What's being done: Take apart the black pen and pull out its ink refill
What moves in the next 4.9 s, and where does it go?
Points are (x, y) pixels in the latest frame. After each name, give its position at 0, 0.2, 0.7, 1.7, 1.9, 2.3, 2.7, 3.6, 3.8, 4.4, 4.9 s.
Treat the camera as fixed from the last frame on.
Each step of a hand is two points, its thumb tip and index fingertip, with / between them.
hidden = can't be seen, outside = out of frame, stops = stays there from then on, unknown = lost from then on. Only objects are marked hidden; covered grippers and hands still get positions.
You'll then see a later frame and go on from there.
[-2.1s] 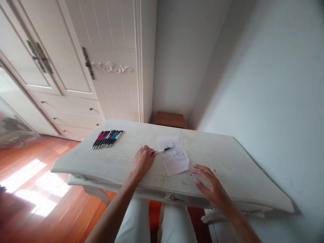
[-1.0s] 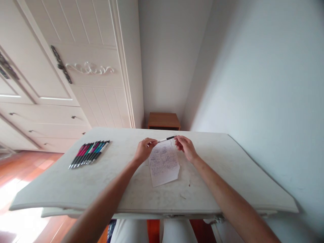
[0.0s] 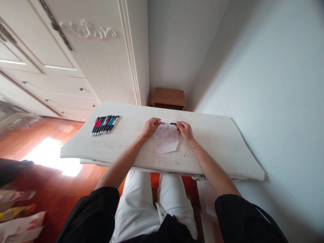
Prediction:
small silver pen tip: hidden hidden hidden hidden hidden hidden hidden hidden hidden (175, 124) (184, 122)
left hand: (161, 122)/(161, 121) (161, 123)/(161, 121) (165, 127)/(163, 122) (163, 125)/(163, 122) (163, 125)/(163, 122) (161, 123)/(160, 126) (160, 121)/(157, 128) stops
right hand: (177, 122)/(176, 128) (178, 121)/(176, 127) (178, 119)/(176, 126) (180, 120)/(180, 129) (179, 120)/(179, 129) (177, 122)/(176, 129) (175, 123)/(174, 125) (174, 126)/(175, 124) (174, 125)/(174, 123) (175, 126)/(175, 125) (186, 124)/(182, 123)

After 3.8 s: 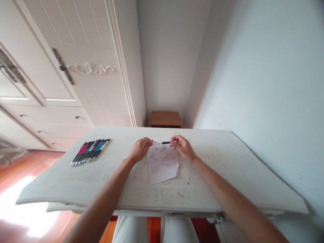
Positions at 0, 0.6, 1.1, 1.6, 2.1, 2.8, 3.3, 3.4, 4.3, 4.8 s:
black pen grip section: (166, 142) (166, 142) (166, 142) (166, 147) (167, 146) (170, 142) (170, 144) (169, 143) (170, 144) (173, 140)
small silver pen tip: hidden (172, 142) (183, 139) hidden hidden hidden hidden hidden hidden hidden
left hand: (152, 140)/(152, 147) (153, 140)/(152, 147) (153, 140)/(150, 147) (154, 141)/(155, 143) (155, 140)/(157, 140) (158, 142)/(157, 137) (157, 142)/(157, 141) (157, 142)/(158, 141) (158, 140)/(155, 142) (159, 141)/(158, 138)
right hand: (171, 142)/(171, 140) (172, 143)/(172, 142) (185, 141)/(181, 141) (183, 142)/(179, 139) (170, 144)/(169, 142) (170, 142)/(170, 146) (170, 144)/(170, 146) (170, 144)/(170, 146) (172, 144)/(170, 147) (174, 139)/(175, 146)

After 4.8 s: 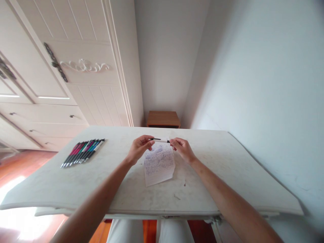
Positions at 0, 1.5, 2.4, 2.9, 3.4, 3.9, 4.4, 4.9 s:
white pen barrel with black clip: (157, 140) (157, 142) (155, 145) (156, 142) (158, 143) (162, 146) (165, 145) (167, 145)
black pen grip section: (169, 141) (169, 143) (166, 147) (167, 142) (168, 141) (172, 138) (175, 137) (177, 138)
left hand: (155, 142)/(154, 139) (153, 141)/(154, 140) (149, 138)/(148, 149) (148, 138)/(147, 148) (152, 139)/(150, 149) (159, 145)/(158, 154) (165, 149)/(162, 155) (167, 150)/(166, 149)
right hand: (170, 140)/(171, 147) (171, 140)/(175, 150) (168, 146)/(172, 154) (175, 136)/(171, 148) (170, 143)/(169, 140) (175, 139)/(172, 135) (175, 135)/(176, 136) (176, 135)/(178, 136)

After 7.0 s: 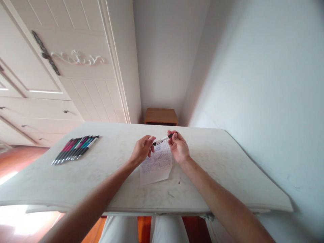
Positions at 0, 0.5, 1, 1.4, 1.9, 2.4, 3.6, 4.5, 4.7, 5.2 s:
white pen barrel with black clip: (160, 141) (161, 140) (161, 140) (160, 141) (160, 141) (160, 140) (160, 140) (153, 138) (152, 138) (149, 135)
black pen grip section: (171, 136) (171, 136) (171, 136) (171, 136) (170, 137) (171, 136) (171, 135) (171, 134) (173, 132) (182, 128)
left hand: (154, 137)/(156, 141) (157, 140)/(155, 147) (158, 142)/(155, 145) (159, 145)/(155, 138) (155, 140)/(153, 151) (156, 140)/(154, 147) (155, 140)/(153, 148) (151, 137)/(150, 144) (150, 136)/(149, 143) (147, 134)/(146, 140)
right hand: (172, 133)/(173, 133) (172, 133)/(173, 133) (172, 133)/(174, 133) (172, 133)/(173, 133) (172, 134)/(173, 134) (173, 133)/(174, 133) (173, 133)/(174, 132) (174, 134)/(175, 130) (175, 133)/(176, 129) (184, 128)/(186, 127)

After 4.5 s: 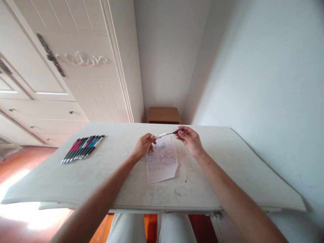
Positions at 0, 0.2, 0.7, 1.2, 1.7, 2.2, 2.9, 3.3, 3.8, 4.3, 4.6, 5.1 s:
white pen barrel with black clip: (158, 136) (158, 136) (155, 133) (154, 135) (154, 137) (152, 136) (151, 133) (147, 133) (146, 137) (149, 138) hidden hidden
black pen grip section: (177, 132) (179, 130) (188, 126) (185, 137) stops
thin ink refill: (170, 134) (170, 132) (168, 130) (167, 133) (166, 138) (166, 139) (170, 139) (172, 139) (172, 139) (168, 140) (163, 142) (163, 144)
left hand: (156, 135)/(155, 142) (155, 134)/(154, 141) (152, 133)/(151, 139) (150, 134)/(149, 138) (150, 137)/(151, 139) (151, 136)/(151, 138) (148, 132)/(147, 131) (144, 131)/(146, 128) (144, 137)/(145, 135) (151, 139)/(150, 133) (155, 141)/(156, 141) (153, 143)/(154, 143)
right hand: (180, 132)/(180, 128) (181, 131)/(182, 127) (190, 126)/(192, 125) (185, 136)/(183, 133) (187, 130)/(187, 126) (173, 142)/(173, 139) (177, 141)/(177, 143) (179, 143)/(179, 145) (180, 142)/(179, 144) (176, 143)/(175, 144) (173, 145)/(172, 145) (174, 146)/(173, 146)

